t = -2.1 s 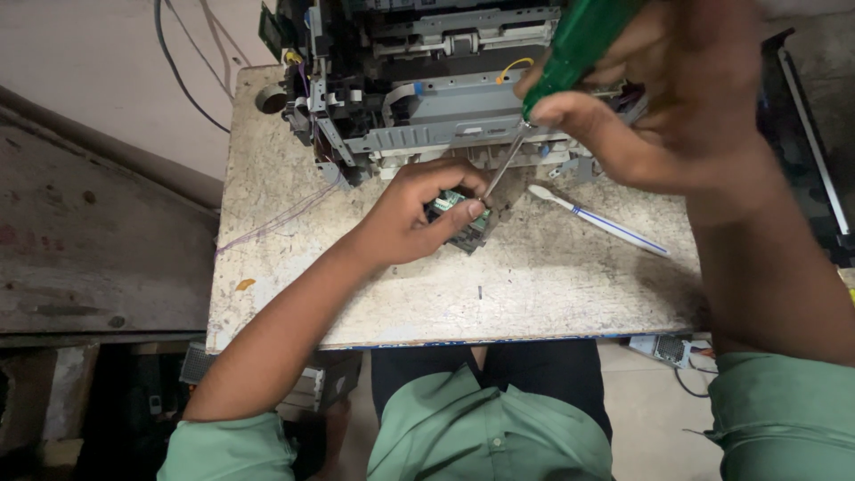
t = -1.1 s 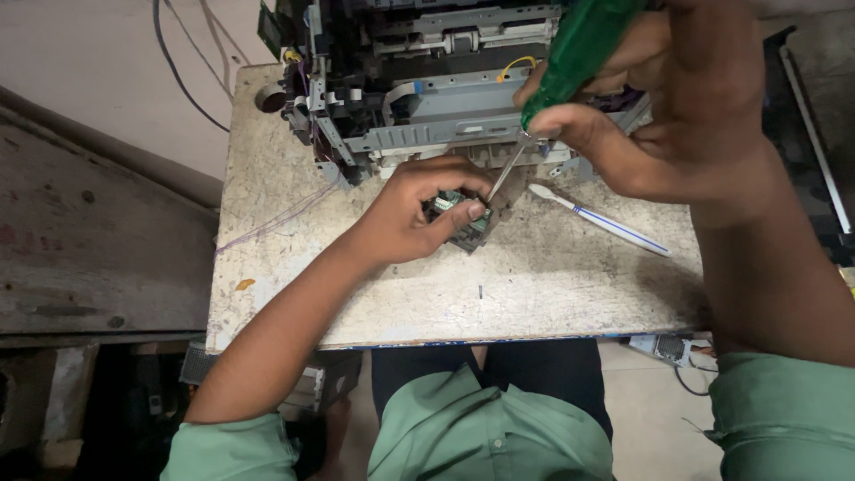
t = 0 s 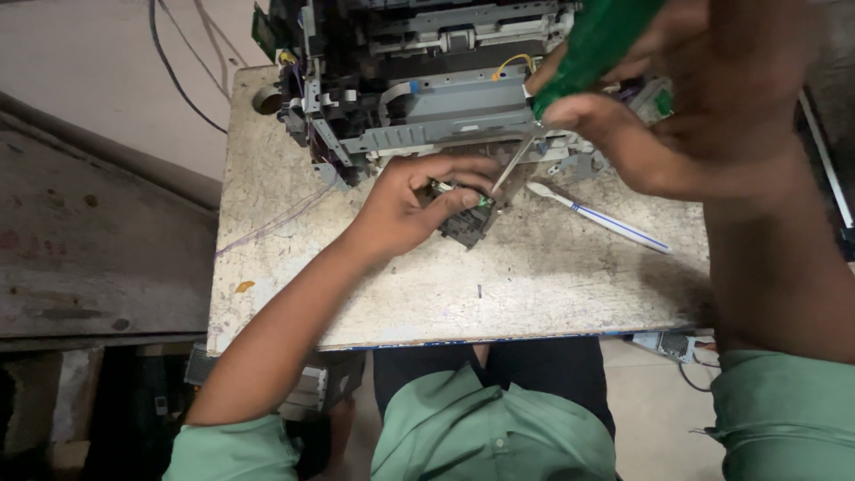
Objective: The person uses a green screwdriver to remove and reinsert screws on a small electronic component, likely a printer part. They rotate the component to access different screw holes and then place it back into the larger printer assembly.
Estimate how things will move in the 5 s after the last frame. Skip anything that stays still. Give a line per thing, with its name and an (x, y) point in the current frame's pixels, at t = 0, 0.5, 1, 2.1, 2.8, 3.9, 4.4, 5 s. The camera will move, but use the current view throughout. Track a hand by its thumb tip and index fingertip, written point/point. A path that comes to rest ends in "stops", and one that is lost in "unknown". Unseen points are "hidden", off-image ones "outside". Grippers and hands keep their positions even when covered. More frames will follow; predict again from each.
green-handled screwdriver: (561, 86) (560, 109) (507, 139) (610, 87) (592, 92) (539, 82) (544, 111) (529, 121)
left hand: (480, 204)/(497, 165) (476, 207)/(493, 189) (471, 207)/(479, 204) (478, 201)/(491, 177) (482, 198)/(488, 188) stops
right hand: (569, 109)/(604, 26) (554, 146)/(563, 40) (514, 166)/(500, 108) (616, 86)/(643, 4) (587, 88)/outside (508, 110)/outside (514, 150)/(566, 3) (505, 159)/(538, 30)

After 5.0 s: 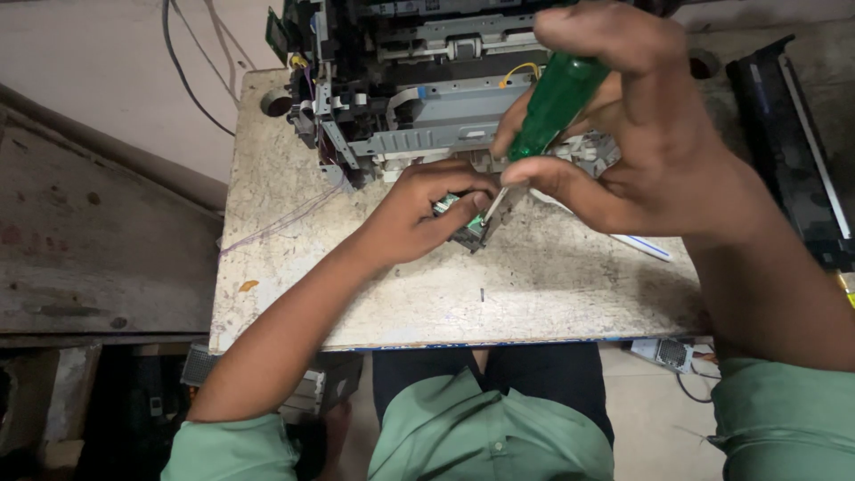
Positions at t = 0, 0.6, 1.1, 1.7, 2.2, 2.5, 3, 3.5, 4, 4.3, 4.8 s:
green-handled screwdriver: (538, 128) (536, 132) (532, 134) (531, 133) (533, 123) (536, 155) (552, 127) (546, 124) (529, 124) stops
left hand: (487, 202)/(499, 195) (486, 204)/(498, 196) (486, 211)/(491, 204) (478, 213)/(496, 205) (482, 217)/(495, 211) (478, 213)/(501, 207) (475, 214)/(500, 207) stops
right hand: (513, 164)/(552, 42) (512, 165)/(545, 44) (505, 173)/(544, 47) (499, 173)/(538, 47) (512, 175)/(540, 43) (517, 202)/(531, 91) (535, 173)/(550, 76) (537, 145)/(539, 50) (526, 151)/(548, 61) (518, 144)/(532, 55) (528, 126)/(545, 47)

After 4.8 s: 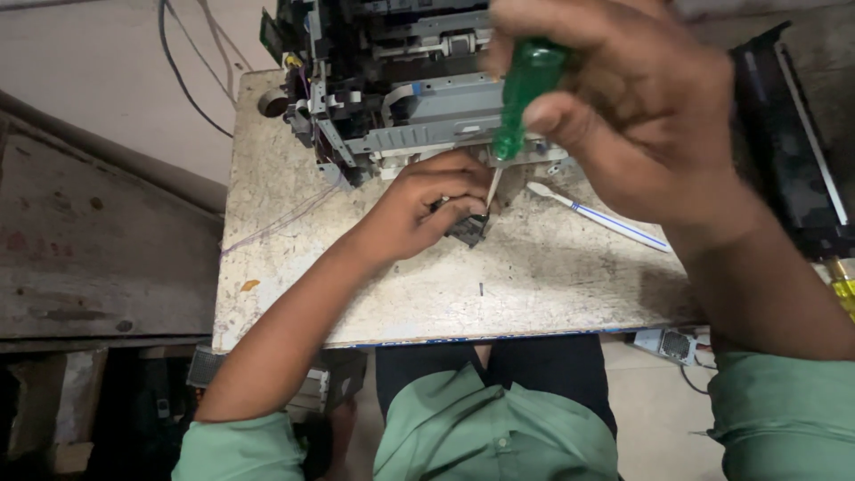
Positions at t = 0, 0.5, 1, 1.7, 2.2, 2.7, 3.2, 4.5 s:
green-handled screwdriver: (516, 115) (539, 112) (530, 108) (507, 111) (513, 97) (520, 99) (516, 111) (527, 105)
right hand: (520, 118)/(534, 38) (525, 126)/(517, 57) (523, 113)/(524, 51) (491, 124)/(522, 37) (517, 102)/(506, 35) (511, 115)/(518, 50) (524, 81)/(511, 21) (495, 119)/(503, 40)

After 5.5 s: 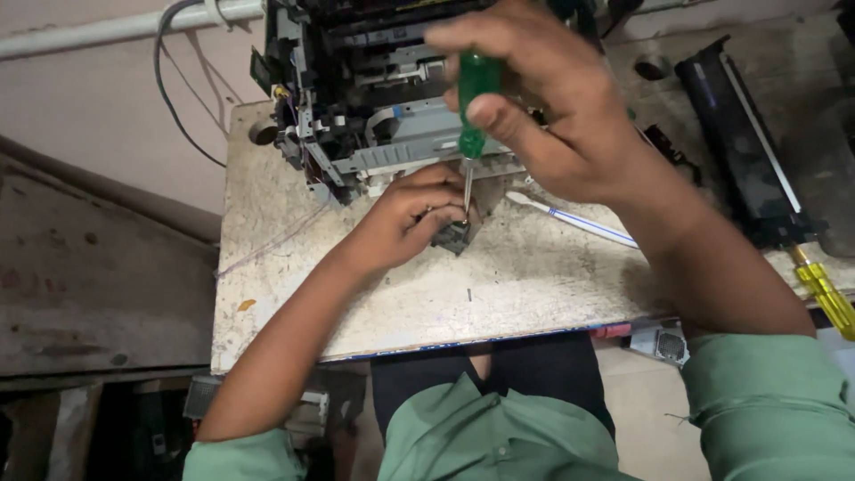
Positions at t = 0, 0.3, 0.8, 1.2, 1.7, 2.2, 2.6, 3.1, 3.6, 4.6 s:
green-handled screwdriver: (472, 123) (485, 116) (490, 117) (481, 98) (525, 137) (504, 213) (507, 201) (576, 237) stops
black laser scanner unit with green circuit board: (450, 232) (449, 233) (451, 232) (451, 231) (449, 224) (445, 219) (446, 217) (465, 196) (461, 181) (459, 179)
left hand: (453, 216)/(472, 211) (448, 217)/(473, 211) (452, 216)/(471, 215) (454, 215)/(470, 209) (457, 221)/(466, 200) (459, 250)/(451, 199) (427, 241)/(450, 212) (432, 219)/(447, 149) (451, 235)/(436, 148) (449, 236)/(433, 150)
right hand: (477, 116)/(453, 53) (461, 130)/(462, 77) (466, 105)/(454, 52) (464, 116)/(458, 48) (499, 170)/(485, 123) (496, 231)/(483, 211) (489, 240)/(481, 186) (501, 234)/(475, 161) (486, 216)/(492, 158) (488, 214)/(491, 180)

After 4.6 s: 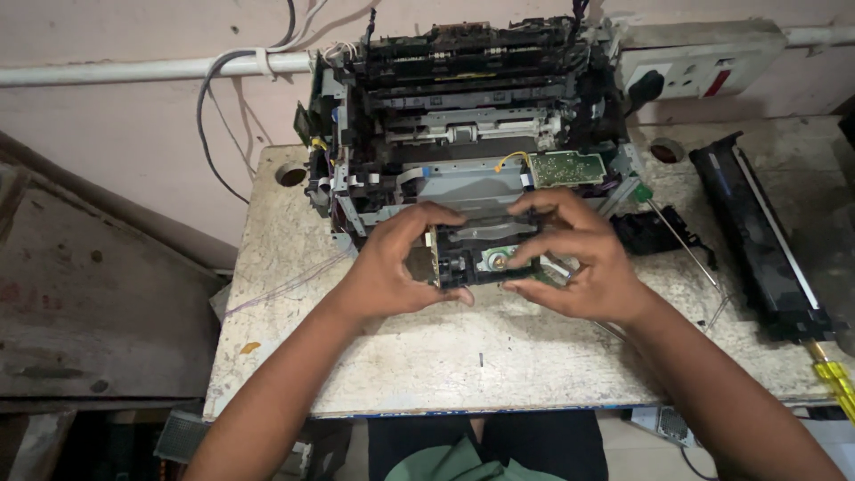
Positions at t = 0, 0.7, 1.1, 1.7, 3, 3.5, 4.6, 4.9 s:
black laser scanner unit with green circuit board: (484, 253) (484, 253) (483, 254) (481, 253) (481, 255) (480, 272) (485, 290) (465, 292)
black plastic cover: (652, 232) (652, 232) (652, 232) (652, 232) (652, 232) (658, 238) (590, 270) (498, 280)
left hand: (469, 309)/(460, 222) (469, 310)/(461, 221) (469, 312)/(461, 224) (467, 312)/(458, 223) (468, 301)/(463, 223) (466, 326)/(476, 236) (464, 334)/(497, 257) (465, 337)/(487, 259)
right hand: (510, 291)/(516, 258) (511, 296)/(516, 269) (513, 297)/(519, 270) (509, 300)/(506, 262) (512, 302)/(521, 278) (648, 227)/(683, 210) (618, 246)/(600, 224) (533, 258)/(514, 234)

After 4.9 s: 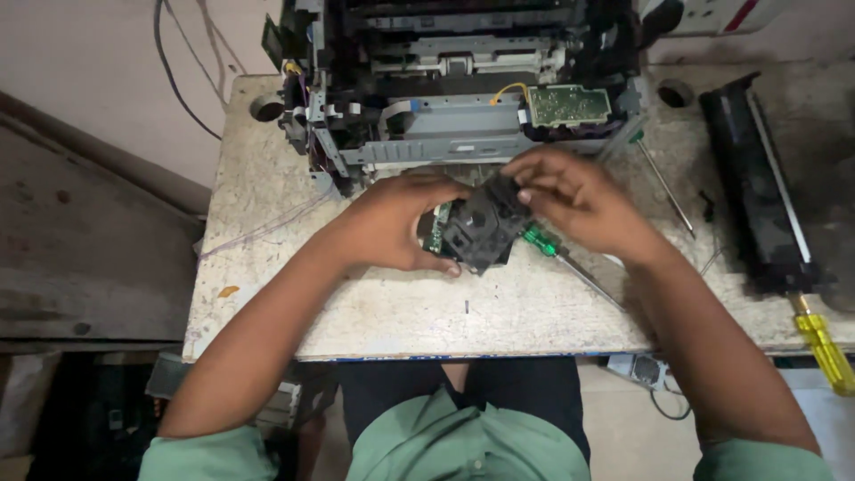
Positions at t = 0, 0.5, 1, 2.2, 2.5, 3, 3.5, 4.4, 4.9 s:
black laser scanner unit with green circuit board: (452, 234) (452, 223) (464, 217) (472, 198) (466, 218) (465, 220) (473, 212) (481, 212) (476, 198)
black plastic cover: (486, 223) (479, 230) (491, 220) (587, 169) (589, 185) (496, 237) (510, 186) (495, 211) (484, 191)
left hand: (450, 280)/(475, 199) (449, 265)/(473, 190) (455, 261)/(478, 179) (460, 260)/(465, 162) (446, 271)/(463, 182) (460, 257)/(478, 184) (475, 266)/(475, 174) (472, 273)/(478, 168) (471, 242)/(465, 155)
right hand: (524, 200)/(505, 173) (516, 255)/(501, 190) (511, 253)/(524, 172) (584, 212)/(611, 121) (590, 221)/(616, 126) (523, 234)/(489, 196) (492, 247)/(499, 184) (503, 248)/(501, 191) (498, 237)/(492, 183)

